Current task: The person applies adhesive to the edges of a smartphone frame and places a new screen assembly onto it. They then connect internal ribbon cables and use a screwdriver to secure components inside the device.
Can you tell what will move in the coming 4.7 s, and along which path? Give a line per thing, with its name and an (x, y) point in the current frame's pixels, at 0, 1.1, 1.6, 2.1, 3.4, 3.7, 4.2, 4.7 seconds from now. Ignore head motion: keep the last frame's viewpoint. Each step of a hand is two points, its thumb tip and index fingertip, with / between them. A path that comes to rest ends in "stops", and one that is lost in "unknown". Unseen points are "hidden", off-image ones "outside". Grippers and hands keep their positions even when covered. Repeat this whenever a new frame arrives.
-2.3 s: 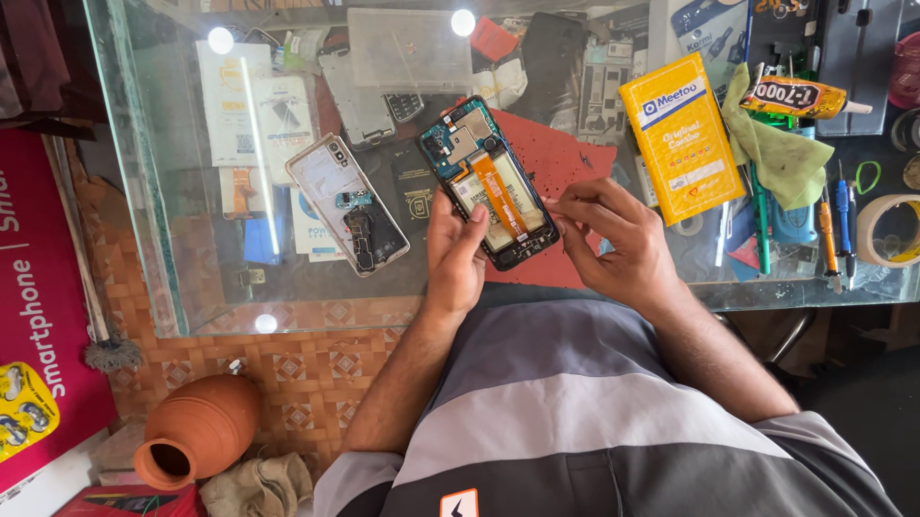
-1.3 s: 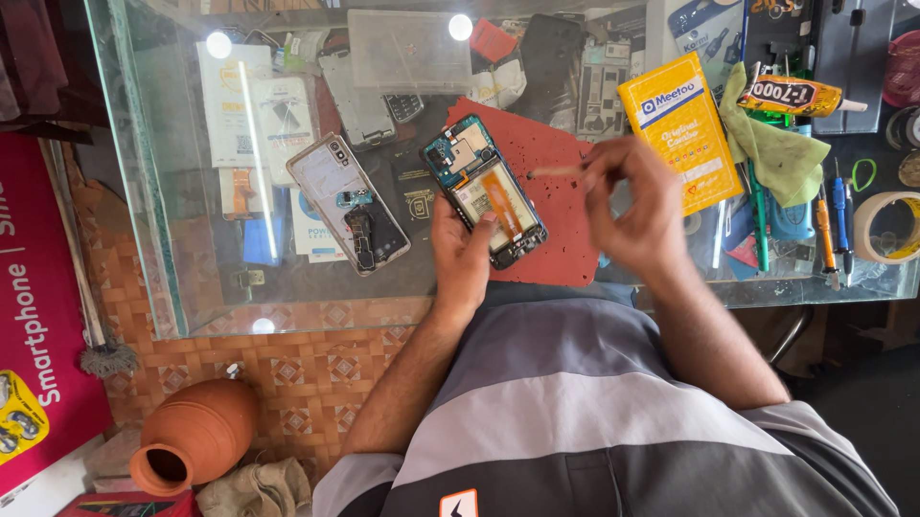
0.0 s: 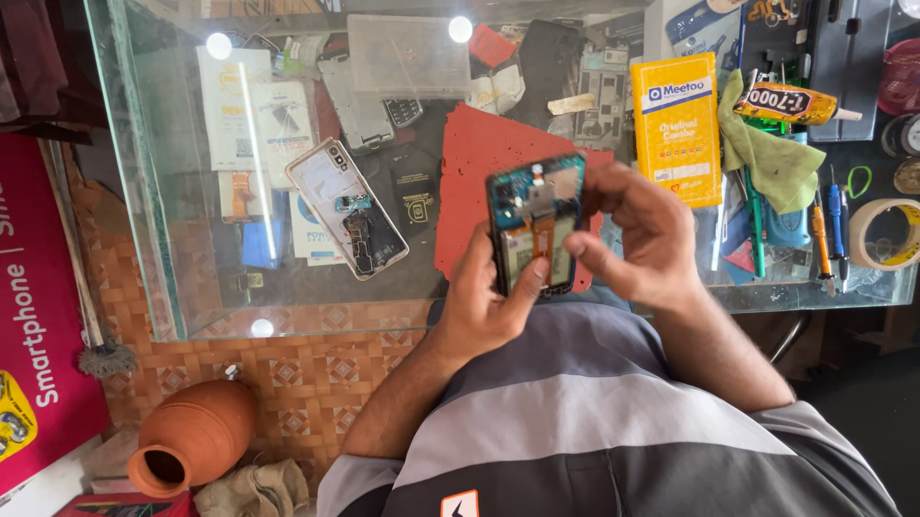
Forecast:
opened smartphone frame: (536, 227) (602, 294) (606, 308) (608, 322) (572, 271) (575, 273) (579, 266) (578, 260)
left hand: (542, 267)/(529, 225) (564, 315)/(565, 284) (570, 324)/(564, 294) (571, 329)/(569, 302) (559, 271)/(541, 250) (564, 276)/(545, 253) (569, 272)/(551, 250) (561, 272)/(550, 246)
right hand: (575, 240)/(581, 183) (595, 302)/(628, 287) (594, 314)/(639, 303) (606, 334)/(616, 282) (572, 263)/(591, 244) (577, 263)/(594, 245) (581, 260)/(599, 243) (578, 260)/(637, 244)

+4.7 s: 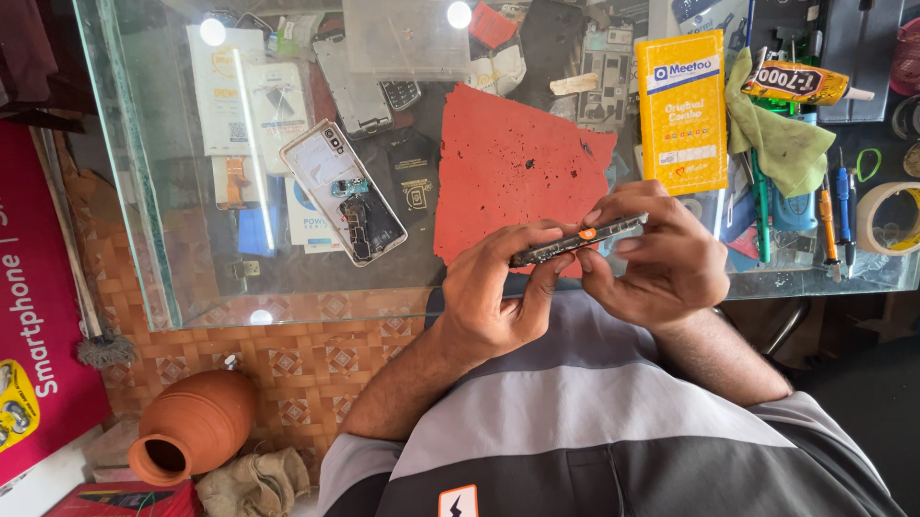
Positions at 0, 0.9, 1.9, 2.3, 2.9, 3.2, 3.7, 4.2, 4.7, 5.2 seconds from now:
opened smartphone frame: (579, 240) (598, 247) (583, 240) (588, 233) (580, 231) (574, 230) (580, 222) (523, 182) (519, 195) (525, 198)
left hand: (561, 254)/(550, 226) (561, 260)/(558, 236) (568, 262)/(553, 237) (564, 257)/(554, 230) (563, 257)/(555, 220) (557, 255)/(549, 217) (554, 248)/(554, 214) (493, 195)/(491, 172) (473, 227)/(481, 210) (459, 251)/(495, 245)
right hand: (579, 240)/(641, 222) (583, 253)/(677, 200) (583, 253)/(600, 226) (578, 250)/(599, 217) (576, 244)/(591, 208) (567, 243)/(581, 206) (564, 239)/(583, 201) (525, 240)/(568, 144) (535, 245)/(536, 155) (546, 245)/(536, 173)

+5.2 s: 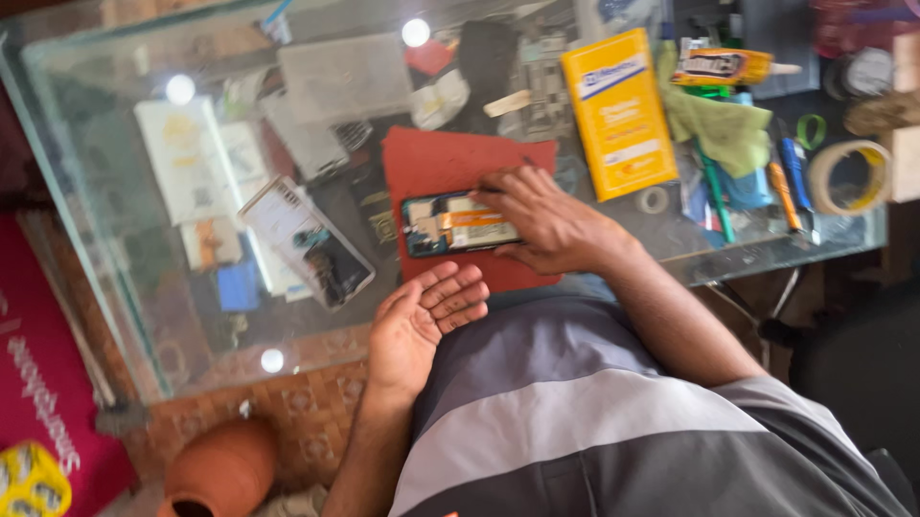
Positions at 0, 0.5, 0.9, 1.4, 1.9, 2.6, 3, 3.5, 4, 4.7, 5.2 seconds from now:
opened smartphone frame: (463, 223) (453, 230) (453, 230) (453, 230) (455, 225) (480, 217) (478, 218) (478, 227) (479, 229) stops
small teal circuit board: (312, 240) (312, 240) (297, 252) (292, 247) (521, 209) (548, 190) (498, 194) (483, 192) (484, 196) (481, 200) (481, 212)
left hand: (413, 284)/(451, 270) (302, 276)/(288, 270) (324, 249)/(281, 240) (324, 245)/(266, 226) (518, 260)/(473, 178) (506, 235)/(466, 189) (512, 233)/(467, 195) (464, 215)/(467, 203) (467, 217)/(470, 209) (472, 220)/(471, 216) (478, 224)/(473, 224)
right hand: (502, 259)/(475, 194) (572, 175)/(571, 141) (607, 152)/(609, 134) (580, 166)/(580, 157) (535, 215)/(534, 204) (561, 199)/(568, 183) (520, 202)/(527, 189) (508, 197)/(514, 189) (504, 195)/(515, 189) (505, 203)/(509, 196) (510, 209)/(520, 204)

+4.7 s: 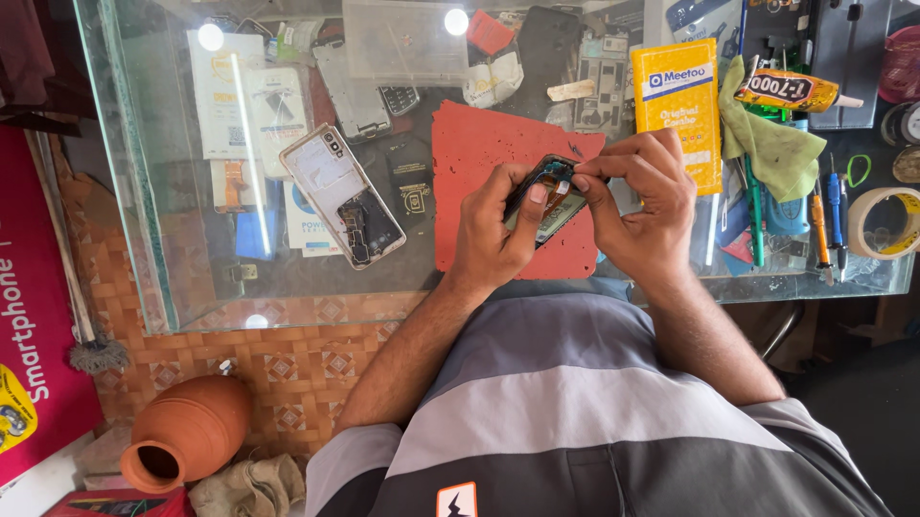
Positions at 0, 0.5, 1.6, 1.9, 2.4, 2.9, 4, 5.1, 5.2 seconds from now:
opened smartphone frame: (545, 203) (546, 205) (558, 202) (564, 206) (563, 216) (556, 218) stops
small teal circuit board: (558, 169) (557, 179) (569, 183) (576, 187) (577, 199) (569, 205) hidden hidden hidden
left hand: (542, 188)/(537, 186) (548, 193)/(540, 193) (540, 196)/(542, 190) (546, 203)/(547, 198) (546, 207)/(547, 200) (549, 211)/(543, 204) (545, 229)/(548, 213) stops
right hand: (577, 178)/(585, 171) (583, 184)/(599, 179) (566, 197)/(582, 166) (571, 194)/(588, 174) (566, 202)/(588, 183) (565, 211)/(580, 184) (561, 222)/(584, 212) (564, 222)/(587, 199) (562, 220)/(585, 198)

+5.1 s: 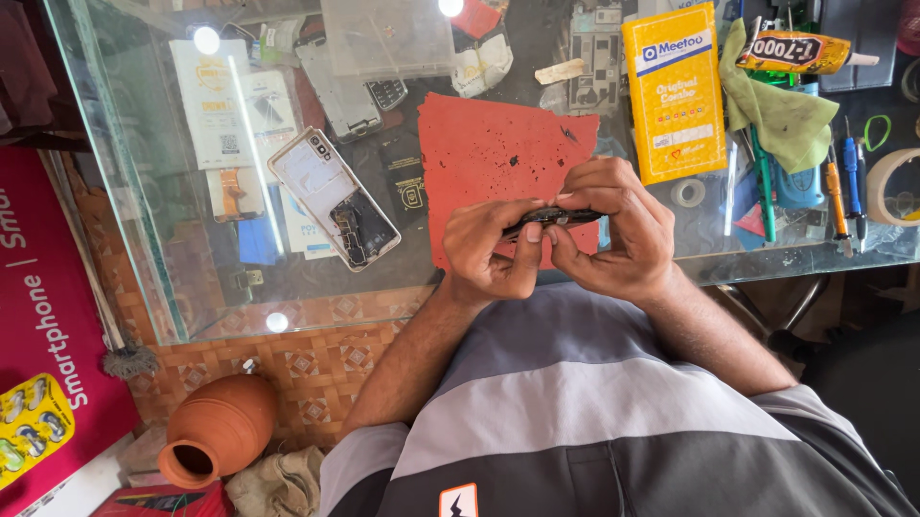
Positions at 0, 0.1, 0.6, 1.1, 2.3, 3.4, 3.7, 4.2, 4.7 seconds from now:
opened smartphone frame: (551, 220) (550, 219) (541, 197) (548, 187) (555, 193) (552, 189) (551, 192) (562, 191) (565, 194)
left hand: (533, 220)/(534, 202) (533, 220)/(534, 202) (529, 196)/(532, 186) (533, 185)/(531, 182) (539, 194)/(541, 189) (541, 191)/(539, 183) (544, 190)/(538, 190) (549, 198)/(545, 180) (554, 202)/(554, 182)
right hand: (551, 218)/(571, 195) (550, 217)/(570, 194) (542, 191)/(564, 190) (545, 177)/(566, 180) (559, 187)/(581, 163) (557, 182)/(578, 150) (555, 187)/(577, 158) (560, 203)/(581, 162) (563, 200)/(587, 171)

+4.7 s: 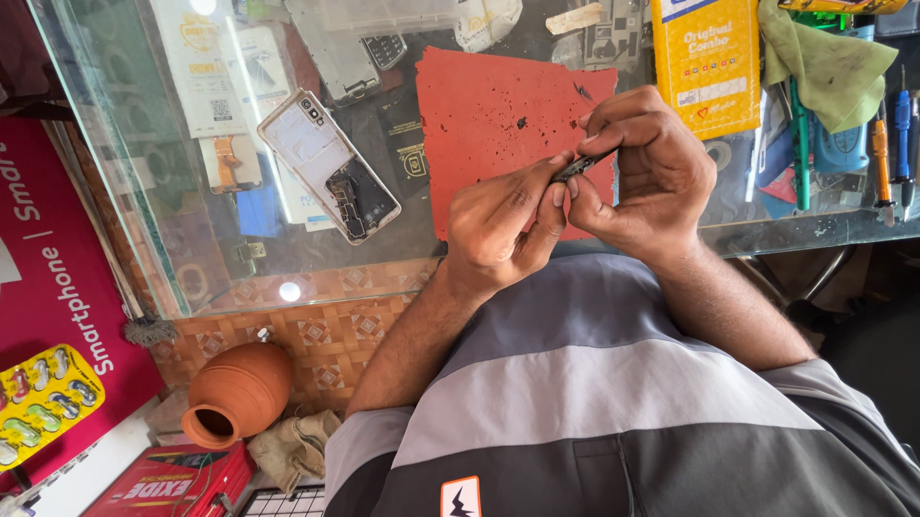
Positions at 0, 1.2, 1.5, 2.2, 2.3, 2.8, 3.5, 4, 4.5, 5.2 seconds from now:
opened smartphone frame: (571, 172) (570, 178) (568, 179) (572, 189) (577, 196) (597, 202) (638, 217) (626, 228) (594, 244) (561, 149)
left hand: (558, 182)/(558, 159) (562, 189)/(552, 169) (562, 189)/(555, 166) (541, 183)/(541, 157) (545, 190)/(544, 162) (564, 227)/(561, 198) (582, 251)/(585, 218) (580, 255)/(583, 222) (570, 255)/(572, 206) (534, 165)/(535, 134)
right hand: (569, 179)/(596, 146) (572, 184)/(590, 151) (572, 181)/(591, 148) (561, 172)/(588, 165) (567, 182)/(591, 171) (572, 220)/(620, 206) (585, 253)/(639, 246) (599, 254)/(654, 200) (586, 240)/(635, 197) (570, 146)/(574, 115)

